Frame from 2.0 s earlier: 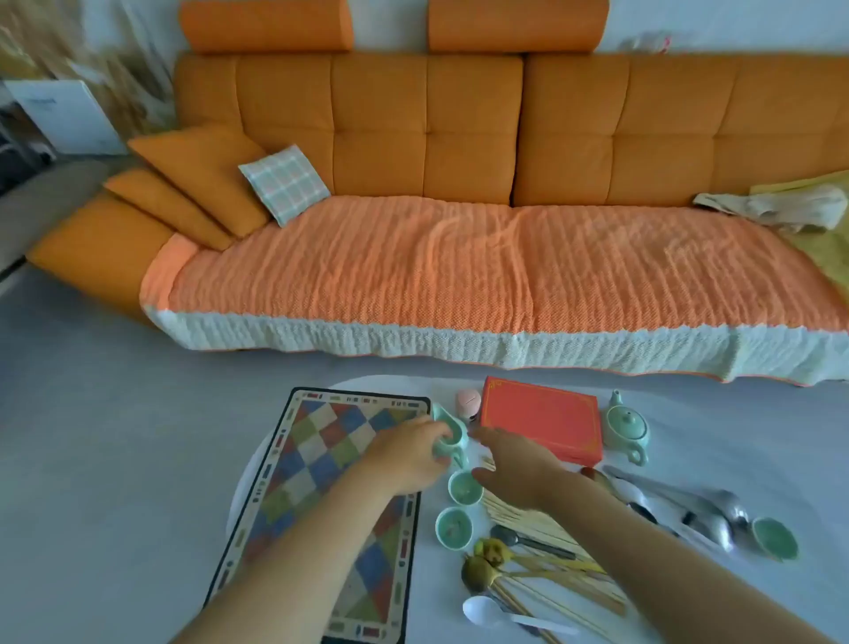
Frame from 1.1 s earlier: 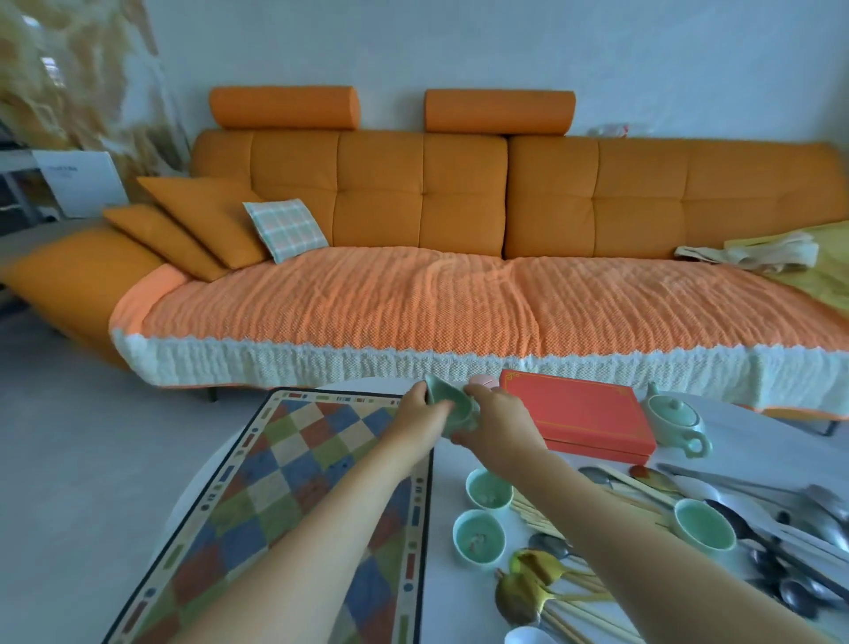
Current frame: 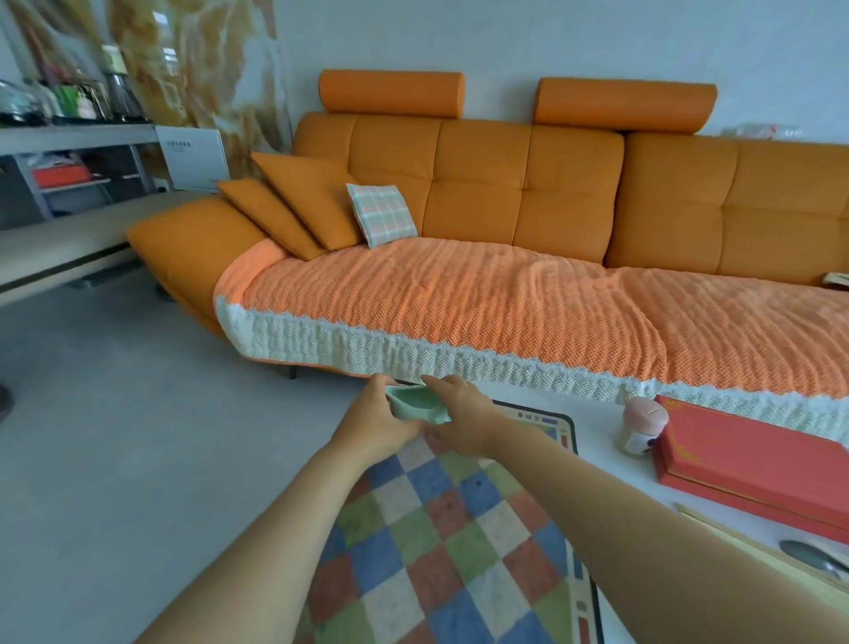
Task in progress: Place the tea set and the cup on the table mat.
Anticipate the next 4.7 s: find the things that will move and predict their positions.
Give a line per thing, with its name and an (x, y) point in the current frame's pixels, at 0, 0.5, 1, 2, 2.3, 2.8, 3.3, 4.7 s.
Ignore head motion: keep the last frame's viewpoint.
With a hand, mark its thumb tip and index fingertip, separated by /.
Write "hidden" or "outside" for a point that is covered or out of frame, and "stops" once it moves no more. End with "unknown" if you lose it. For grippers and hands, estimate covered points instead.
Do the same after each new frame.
green ceramic teapot: outside outside outside outside outside outside (545, 449) (505, 433)
left hand: (437, 422)/(408, 392) (449, 431)/(408, 395) (703, 467)/(677, 439) outside outside outside (546, 466)/(544, 438) (426, 413)/(437, 355)
right hand: (423, 423)/(423, 371) (439, 436)/(424, 369) (735, 486)/(697, 452) outside outside outside (535, 498)/(553, 423) (528, 458)/(529, 371)

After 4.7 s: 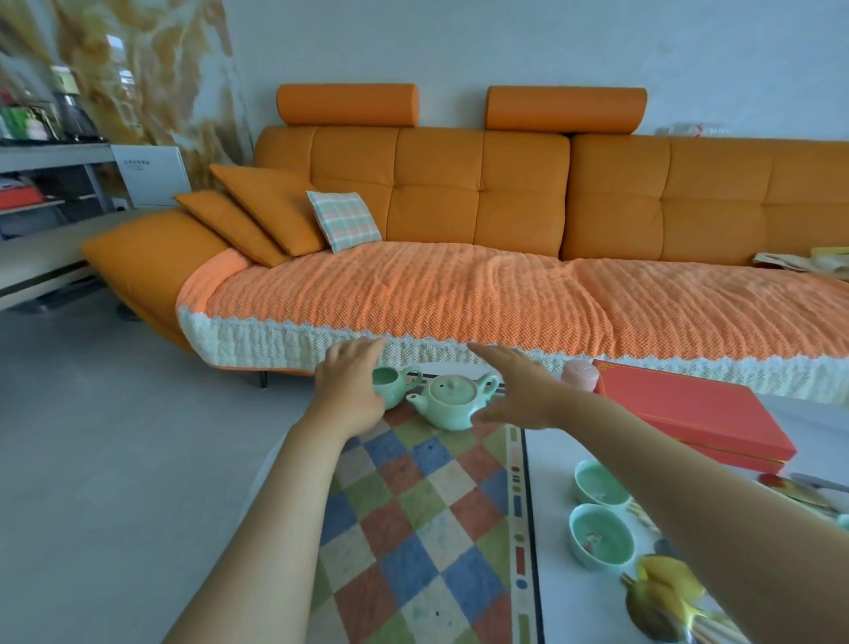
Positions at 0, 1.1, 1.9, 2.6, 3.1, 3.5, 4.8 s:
small green teacup: (601, 536) (481, 469) (350, 424) stops
small green teacup: (601, 486) (545, 449) (391, 438) (398, 433) stops
small green teacup: outside outside outside outside outside outside (415, 487)
small green teacup: outside outside outside outside outside outside (469, 493)
left hand: (376, 384)/(384, 332) (501, 492)/(475, 439) (369, 431)/(356, 408) (378, 428)/(341, 380) (742, 497)/(723, 455) outside (436, 518)/(421, 459)
right hand: (470, 416)/(469, 340) (535, 475)/(536, 419) (377, 446)/(397, 414) (431, 455)/(425, 404) (764, 491)/(735, 465) outside (458, 522)/(454, 453)

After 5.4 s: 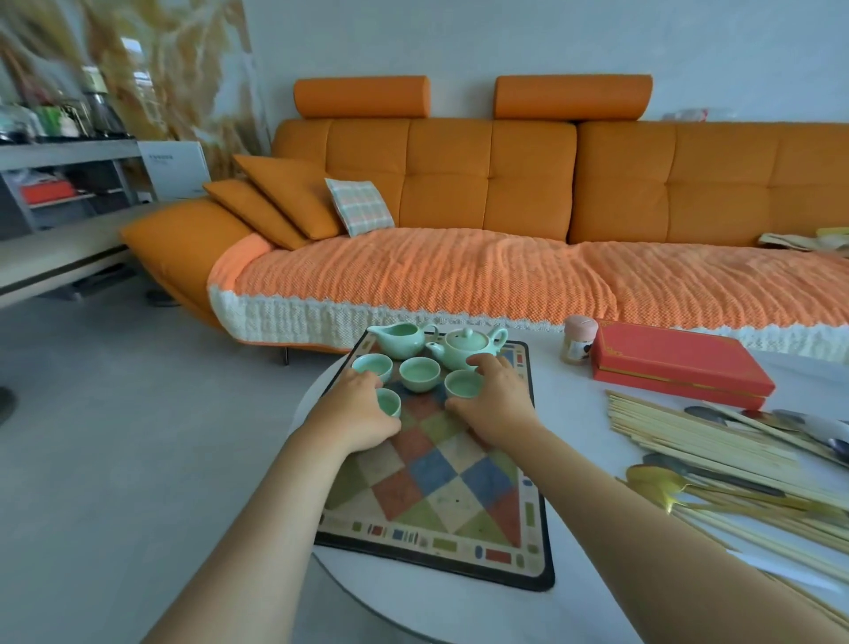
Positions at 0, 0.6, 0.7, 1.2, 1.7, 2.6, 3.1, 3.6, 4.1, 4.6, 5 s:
small green teacup: outside outside outside outside outside outside (559, 408) (426, 416) (409, 403) stops
left hand: (395, 416)/(383, 389) (385, 407)/(358, 370) (411, 393)/(385, 354) (803, 426)/(779, 393) outside outside/(836, 370) (554, 415)/(554, 372) (380, 403)/(364, 361) (389, 397)/(377, 364) (512, 353)/(505, 319) (488, 344)/(494, 322)
right hand: (449, 397)/(470, 356) (459, 398)/(485, 353) (481, 395)/(503, 351) (837, 428)/(817, 408) outside (828, 432)/(829, 383) (547, 434)/(558, 385) (416, 428)/(427, 407) (428, 416)/(441, 381) (584, 348)/(582, 318) (568, 323)/(573, 318)

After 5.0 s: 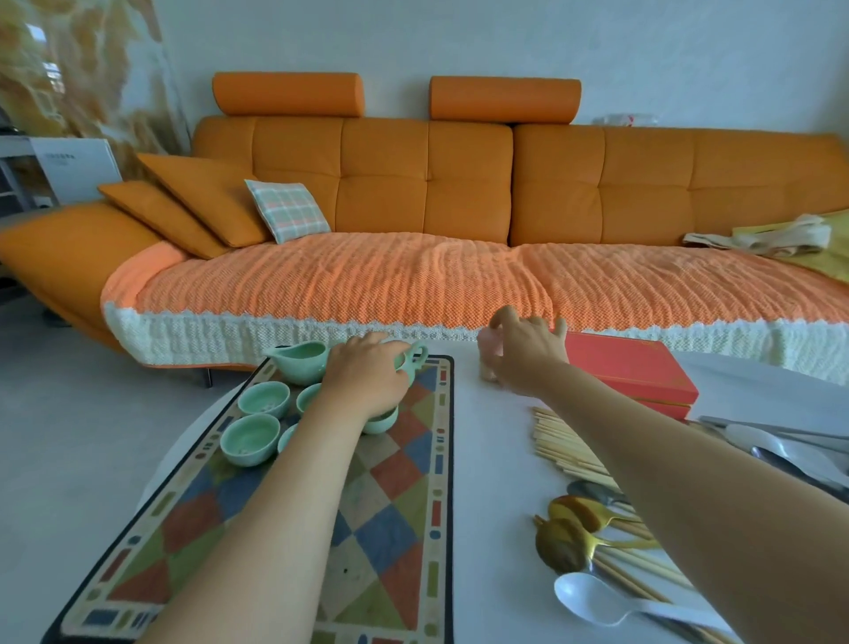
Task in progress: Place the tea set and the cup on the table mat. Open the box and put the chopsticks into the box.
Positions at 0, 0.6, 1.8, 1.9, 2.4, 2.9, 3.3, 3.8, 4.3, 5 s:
pink-capped toothpick jar: (491, 353) (435, 355) stops
clear plastic case with red and blue label: hidden hidden outside outside outside (521, 427) (431, 426) (428, 409) stops
red box lid: (624, 367) (624, 367) (624, 367) (624, 367) (624, 367) (624, 367) (624, 367) (624, 367) (624, 367) (579, 371)
left hand: (400, 364)/(409, 338) (400, 362)/(393, 339) outside outside outside/(835, 468) (497, 420)/(495, 409) (412, 423)/(425, 391) (425, 405)/(436, 386) (547, 388)/(540, 355) (534, 401)/(525, 344)
right hand: (489, 335)/(496, 329) (430, 358)/(447, 323) outside outside outside/(847, 452) (517, 469)/(514, 406) (417, 450)/(423, 410) (453, 416)/(449, 371) (612, 406)/(603, 345) (570, 406)/(581, 357)

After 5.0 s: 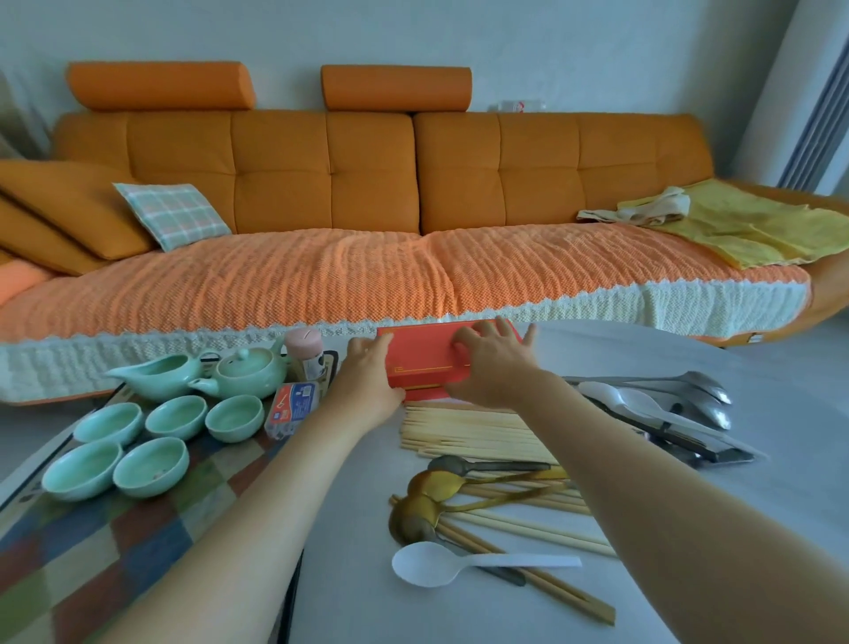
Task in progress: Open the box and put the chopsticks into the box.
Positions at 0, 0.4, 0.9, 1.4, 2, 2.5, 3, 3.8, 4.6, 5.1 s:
red box lid: (444, 351) (453, 349) (449, 345) (450, 340) (483, 298) (561, 265) (607, 333) (582, 341) (585, 360) (585, 360)
red and gold box base: (438, 388) (447, 385) (451, 379) (456, 377) (458, 370) (458, 370) (447, 364) (444, 359) (438, 379) (438, 379)
left hand: (404, 385)/(394, 331) (396, 372)/(391, 348) (380, 370)/(376, 342) (379, 365)/(375, 338) (424, 330)/(423, 287) (519, 283)/(517, 217) (504, 378)/(528, 375) (470, 368)/(491, 364) (472, 391)/(488, 390) (445, 450)/(453, 444)
right hand: (437, 385)/(451, 337) (402, 379)/(408, 334) (398, 361)/(406, 333) (406, 360)/(392, 331) (481, 309)/(465, 297) (604, 287)/(610, 306) (592, 343)/(596, 355) (560, 367)/(533, 369) (535, 390)/(509, 400) (512, 448)/(500, 452)

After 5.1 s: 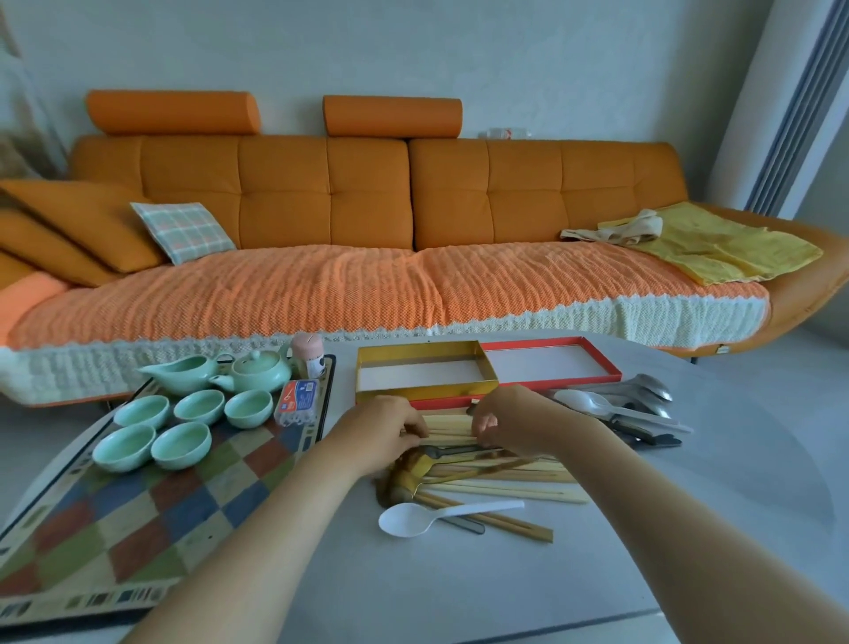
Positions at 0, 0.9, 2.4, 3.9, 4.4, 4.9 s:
pale wooden chopsticks: (446, 425) (416, 384) hidden hidden hidden hidden
pale wooden chopsticks: hidden hidden (406, 439) (429, 405) (400, 402) (400, 402)
pale wooden chopsticks: hidden hidden hidden hidden (436, 434) (415, 374)
left hand: (424, 433)/(431, 428) (391, 386)/(405, 368) (378, 445)/(387, 443) (412, 407)/(418, 403) (429, 437)/(445, 421) (372, 367)/(380, 366)
right hand: (479, 431)/(470, 435) (447, 367)/(430, 368) (442, 434)/(438, 436) (459, 408)/(448, 414) (460, 433)/(449, 435) (461, 379)/(456, 384)

